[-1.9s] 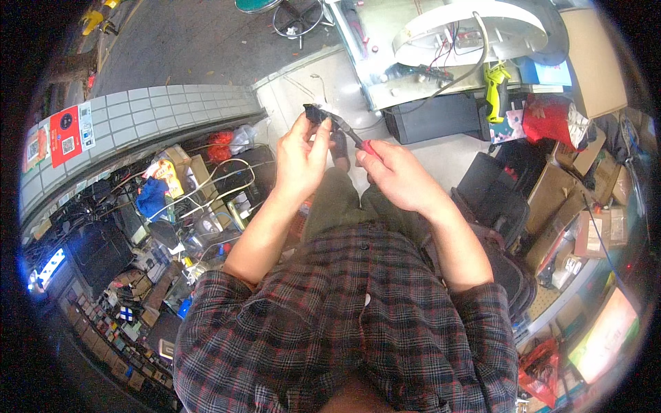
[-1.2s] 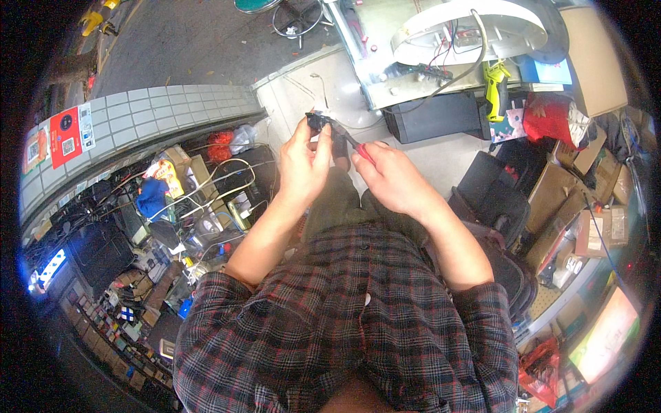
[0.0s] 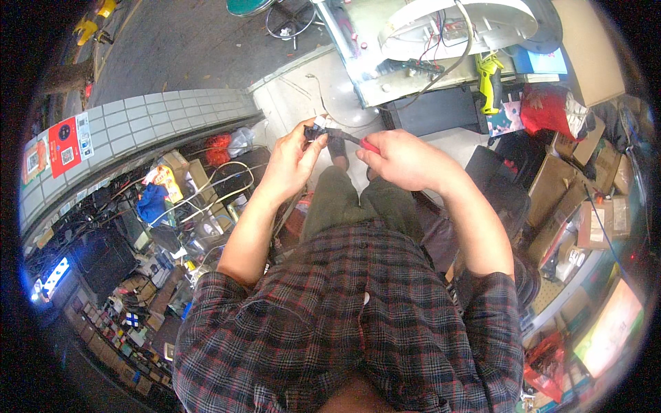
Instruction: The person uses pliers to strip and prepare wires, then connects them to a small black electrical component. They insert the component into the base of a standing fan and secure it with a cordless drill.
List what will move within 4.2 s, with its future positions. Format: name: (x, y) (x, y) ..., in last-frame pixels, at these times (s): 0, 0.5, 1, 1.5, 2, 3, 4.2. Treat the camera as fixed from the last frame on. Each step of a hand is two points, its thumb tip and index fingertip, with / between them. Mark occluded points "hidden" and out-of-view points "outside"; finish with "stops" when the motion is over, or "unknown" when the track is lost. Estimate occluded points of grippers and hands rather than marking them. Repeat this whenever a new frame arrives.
red-handled pliers: (354, 139) (356, 141) (382, 138) (366, 143) stops
black switch block with white buttons: (314, 130) (309, 122) (320, 123) (325, 124) (325, 126) stops
left hand: (322, 139)/(321, 122) (318, 125)/(318, 117) (306, 123)/(323, 115) (316, 133)/(326, 126) (321, 133)/(329, 130) (314, 111)/(341, 101) (318, 111)/(341, 107)
right hand: (360, 153)/(373, 159) (361, 157)/(374, 162) (385, 156)/(389, 153) (372, 163)/(380, 154) (369, 159)/(379, 157) (365, 161)/(375, 155) (370, 158)/(382, 155)

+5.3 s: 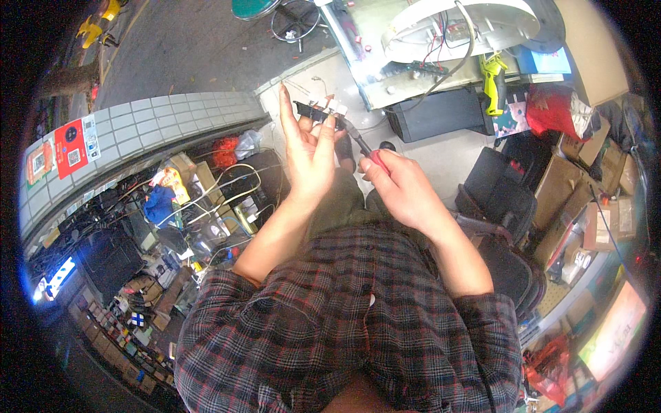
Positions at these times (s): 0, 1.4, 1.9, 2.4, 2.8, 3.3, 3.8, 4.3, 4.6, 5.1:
black switch block with white buttons: (320, 113) (331, 118) (334, 128) (331, 121) (332, 114) stops
left hand: (331, 121)/(281, 90) (337, 129)/(328, 105) (339, 142)/(338, 119) (338, 132)/(334, 111) (342, 126)/(334, 105) (342, 124)/(334, 107) (341, 123)/(333, 106) (341, 122)/(332, 105) (340, 123)/(330, 106) (339, 130)/(334, 109)
right hand: (366, 165)/(371, 170) (363, 155)/(370, 161) (381, 157)/(392, 163) (370, 154)/(378, 163) (374, 153)/(381, 165) (370, 153)/(372, 167) (366, 152)/(366, 165) (364, 147)/(360, 161) (360, 147)/(359, 160) (371, 146)/(380, 157)

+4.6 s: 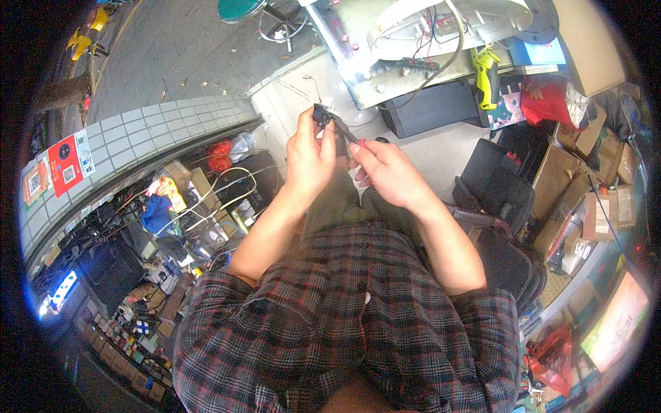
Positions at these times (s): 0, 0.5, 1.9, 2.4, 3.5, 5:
red-handled pliers: (349, 136) (360, 135) (385, 141) (373, 134) (374, 132) (379, 138)
black switch block with white buttons: (321, 115) (325, 117) (329, 117) (332, 118) (336, 121) (338, 127)
left hand: (330, 124)/(319, 107) (330, 132)/(323, 111) (311, 111)/(335, 101) (316, 124)/(350, 106) (323, 116)/(349, 100) (329, 117)/(350, 103)
right hand: (351, 148)/(351, 161) (362, 147)/(373, 158) (386, 161)/(393, 152) (382, 155)/(392, 147) (380, 149)/(390, 149) (391, 155)/(403, 149)

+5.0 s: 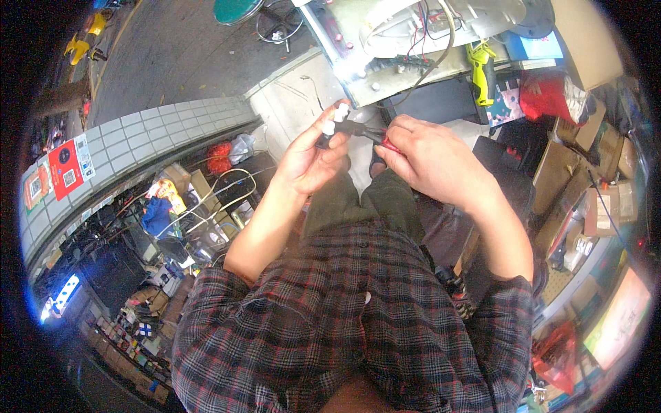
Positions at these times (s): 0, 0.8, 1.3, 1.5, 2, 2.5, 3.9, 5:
red-handled pliers: (373, 136) (397, 149) (395, 151) (379, 145) (358, 136) (353, 133) (348, 137) (348, 138)
black switch block with white buttons: (333, 126) (353, 54) (324, 79) (315, 95) (311, 107) (320, 110) (319, 118) (319, 123)
left hand: (324, 117)/(344, 102) (367, 59)/(355, 39) (331, 79)/(305, 46) (327, 102)/(285, 63) (319, 111)/(310, 104) (330, 120)/(314, 113) (330, 131)/(315, 123) (329, 130)/(318, 122)
right hand: (386, 153)/(398, 147) (395, 157)/(401, 154) (392, 160)/(397, 157) (379, 158)/(385, 154) (360, 156)/(367, 153) (355, 149)/(362, 157) (351, 151)/(358, 161) (348, 150)/(359, 157)

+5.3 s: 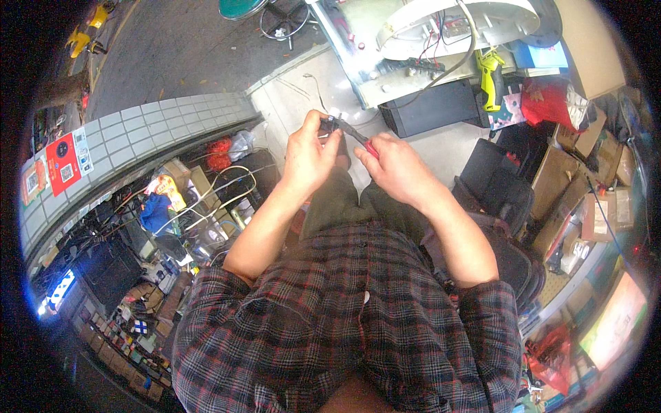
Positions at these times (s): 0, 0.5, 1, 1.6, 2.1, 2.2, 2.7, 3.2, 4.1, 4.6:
red-handled pliers: (359, 138) (369, 132) (368, 132) (370, 131) (393, 141) (384, 144) (367, 141) (366, 138) (360, 140) (359, 141)
black switch block with white buttons: (327, 123) (334, 125) (335, 120) (331, 115) (326, 126) (324, 132) (323, 137) stops
left hand: (338, 131)/(329, 123) (340, 136)/(332, 125) (345, 129)/(332, 117) (347, 122)/(333, 117) (315, 122)/(344, 112) (311, 125)/(347, 114) (314, 123)/(349, 128) (316, 117)/(347, 141) (314, 122)/(349, 126) (320, 123)/(338, 148)
right hand: (359, 151)/(375, 156) (373, 149)/(387, 148) (371, 148)/(385, 149) (373, 146)/(386, 150) (390, 154)/(398, 149) (387, 159)/(395, 152) (379, 161)/(390, 157) (378, 156)/(391, 154) (374, 157)/(385, 154) (371, 158)/(386, 156)

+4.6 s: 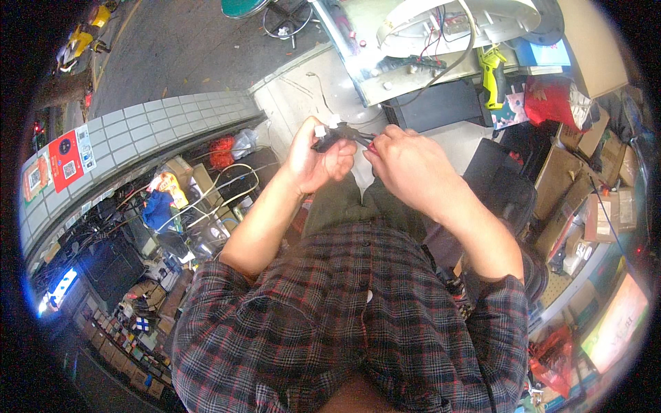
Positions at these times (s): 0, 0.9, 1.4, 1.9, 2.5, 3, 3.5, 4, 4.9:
black switch block with white buttons: (327, 137) (334, 139) (335, 139) (337, 137) (333, 113) (327, 112) (328, 113) (328, 122) (324, 128)
left hand: (322, 120)/(339, 145) (332, 112)/(341, 130) (333, 115)/(341, 128) (336, 113)/(344, 129) (323, 103)/(331, 97) (325, 114)/(326, 94) (332, 120)/(328, 99) (332, 127)/(333, 103) (327, 131)/(329, 106)
right hand: (372, 155)/(387, 153) (380, 158)/(392, 153) (380, 158)/(393, 154) (384, 156)/(395, 152) (377, 158)/(384, 161) (366, 152)/(375, 158) (361, 149)/(371, 156) (368, 149)/(380, 152) (361, 153)/(372, 153)

